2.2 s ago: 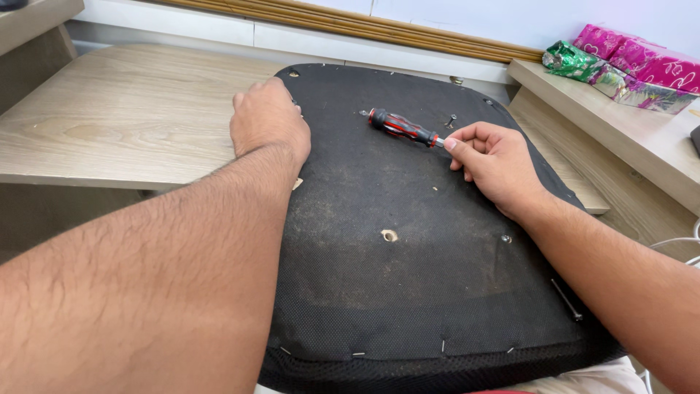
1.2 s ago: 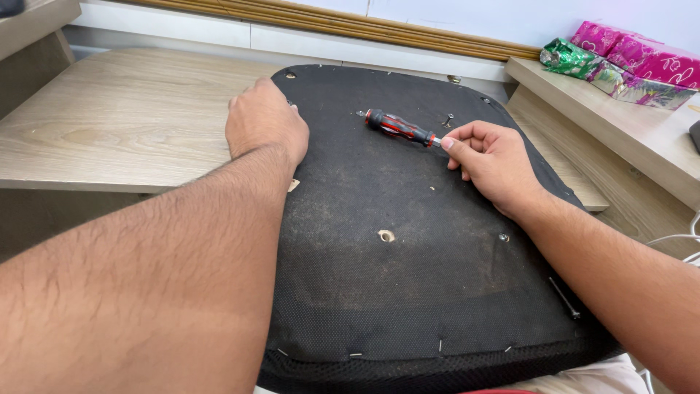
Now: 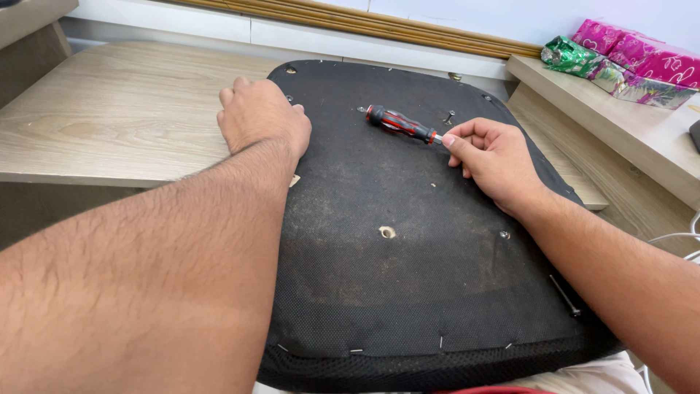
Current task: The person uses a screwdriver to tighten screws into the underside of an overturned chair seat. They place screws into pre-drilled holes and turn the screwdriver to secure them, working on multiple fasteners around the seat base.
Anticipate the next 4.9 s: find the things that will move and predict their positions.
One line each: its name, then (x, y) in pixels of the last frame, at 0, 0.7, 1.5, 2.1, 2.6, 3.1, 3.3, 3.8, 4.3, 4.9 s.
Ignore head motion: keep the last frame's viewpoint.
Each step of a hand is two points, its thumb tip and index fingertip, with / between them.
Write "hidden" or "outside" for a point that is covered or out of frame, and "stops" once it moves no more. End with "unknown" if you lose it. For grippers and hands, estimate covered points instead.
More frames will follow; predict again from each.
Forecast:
left hand: (295, 110)/(273, 113) (291, 112)/(275, 109) (292, 122)/(276, 107) (286, 114)/(285, 107) (293, 112)/(283, 104) (292, 116)/(277, 104) (293, 113)/(278, 107) (290, 113)/(262, 82) (287, 115)/(266, 77) (288, 110)/(275, 84)
right hand: (446, 140)/(445, 143) (446, 140)/(445, 143) (447, 140)/(446, 143) (447, 139)/(446, 143) (447, 141)/(446, 143) (439, 147)/(440, 147) (433, 156)/(440, 154) (438, 144)/(445, 151) (443, 138)/(447, 143) (443, 138)/(447, 143)

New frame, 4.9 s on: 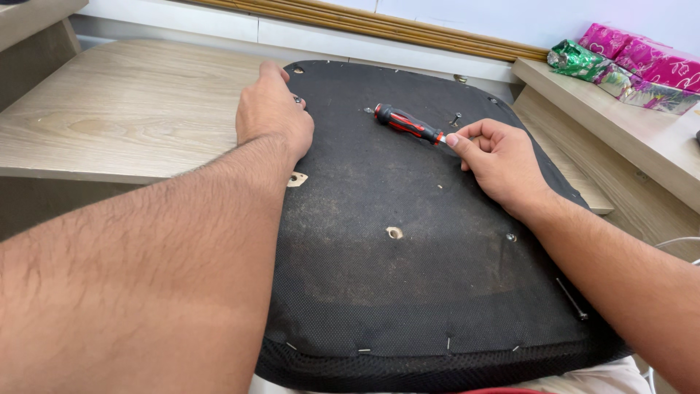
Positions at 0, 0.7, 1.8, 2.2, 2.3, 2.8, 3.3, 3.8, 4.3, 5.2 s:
red and black screwdriver: (422, 130) (422, 131) (424, 128) (464, 96) (499, 89) (428, 40) (382, 18) (339, 29) (319, 25) (297, 33)
left hand: (296, 110)/(283, 84) (297, 119)/(281, 89) (313, 114)/(289, 86) (317, 122)/(283, 87) (319, 123)/(284, 87) (320, 126)/(291, 89) (321, 126)/(289, 93) (321, 124)/(296, 97) (307, 103)/(301, 98) (297, 82)/(301, 105)
right hand: (450, 140)/(454, 145) (451, 141)/(454, 146) (449, 144)/(451, 156) (488, 115)/(476, 133) (503, 109)/(491, 120) (434, 74)/(427, 72) (341, 54)/(336, 49) (310, 68)/(304, 65) (295, 71)/(311, 73) (288, 74)/(292, 80)

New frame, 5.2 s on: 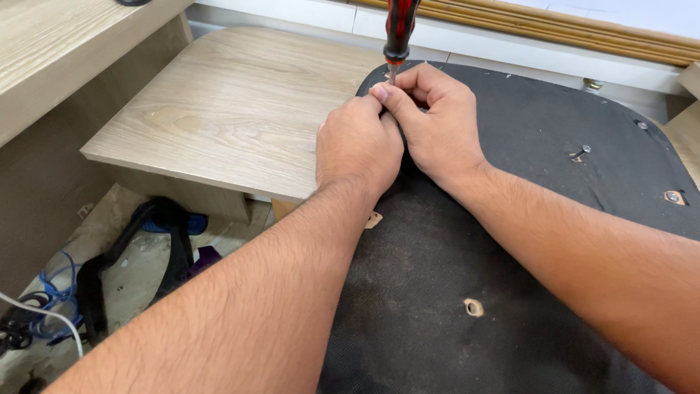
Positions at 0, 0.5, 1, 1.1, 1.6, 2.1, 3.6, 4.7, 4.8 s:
red and black screwdriver: (398, 39) (406, 46) (409, 46) (403, 46) (420, 47) (408, 47) (400, 56) (411, 63) (407, 57)
right hand: (380, 88)/(383, 92) (379, 87)/(384, 91) (389, 81)/(379, 71) (387, 83)/(382, 77) (385, 79)/(392, 90) (390, 84)/(382, 80) (382, 87)/(384, 89) stops

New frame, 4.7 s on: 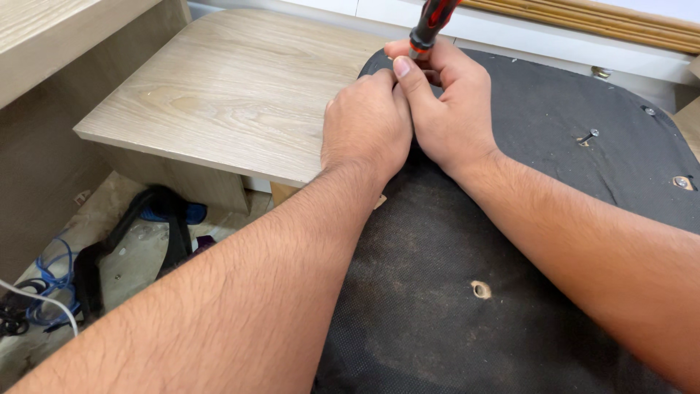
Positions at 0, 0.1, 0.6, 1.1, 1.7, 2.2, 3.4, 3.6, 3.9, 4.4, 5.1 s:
red and black screwdriver: (425, 33) (421, 27) (426, 28) (433, 31) (420, 31) (397, 26) (412, 28) (412, 31) (409, 32) (415, 37) (414, 36)
left hand: (402, 73)/(396, 92) (402, 72)/(395, 93) (400, 77)/(391, 89) (398, 83)/(389, 92) (393, 90)/(385, 94) (389, 88)/(376, 82) (395, 86)/(381, 92) (398, 87)/(380, 85) (398, 82)/(378, 83) stops
right hand: (399, 63)/(396, 60) (394, 60)/(398, 66) (397, 57)/(404, 72) (396, 58)/(401, 69) (390, 62)/(389, 51) (393, 61)/(393, 63) (391, 61)/(391, 69) (395, 55)/(393, 65) (394, 61)/(387, 61) (389, 64)/(387, 71) (388, 61)/(386, 70)

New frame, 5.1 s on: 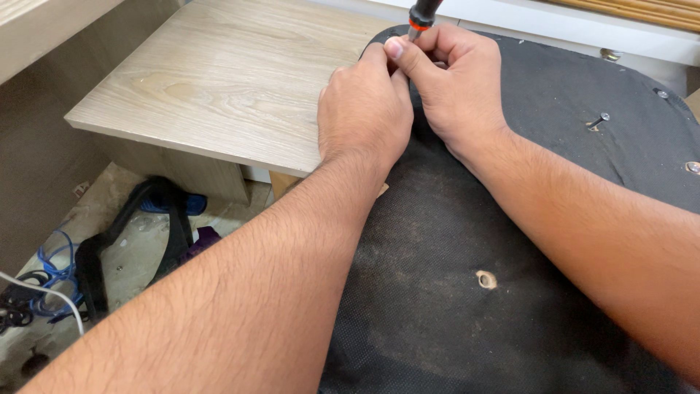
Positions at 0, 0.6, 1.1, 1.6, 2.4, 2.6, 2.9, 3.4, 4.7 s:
red and black screwdriver: (422, 15) (421, 10) (430, 10) (422, 14) (426, 16) (417, 13) (472, 3) (573, 37) outside
left hand: (403, 60)/(387, 71) (401, 62)/(390, 70) (403, 62)/(390, 72) (401, 60)/(389, 69) (401, 57)/(391, 67) (400, 55)/(391, 69) (397, 86)/(383, 70) (393, 98)/(377, 81) (392, 97)/(364, 71)
right hand: (394, 43)/(392, 53) (395, 40)/(394, 56) (403, 40)/(396, 45) (397, 39)/(403, 58) (399, 38)/(401, 54) (397, 40)/(404, 58) (427, 25)/(424, 41) (507, 51)/(495, 60) outside

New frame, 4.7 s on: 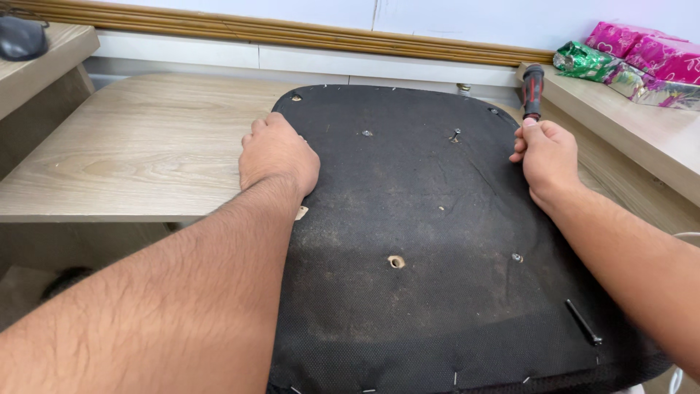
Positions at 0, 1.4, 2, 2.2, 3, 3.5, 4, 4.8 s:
red and black screwdriver: (532, 107) (510, 118) (510, 118) (518, 115) (610, 122) (604, 118) (567, 98) (582, 98)
dark metal screw: hidden hidden (306, 141) (306, 142) (291, 137) stops
left hand: (298, 144)/(273, 129) (304, 142)/(277, 126) (309, 146)/(284, 131) (310, 146)/(281, 130) (372, 165)/(341, 135) stops
right hand: (528, 119)/(518, 135) (513, 130)/(507, 149) (514, 132)/(504, 150) (526, 129)/(512, 144) (562, 126)/(566, 125) (558, 126)/(562, 124) (532, 128)/(524, 127) (542, 127)/(533, 129)

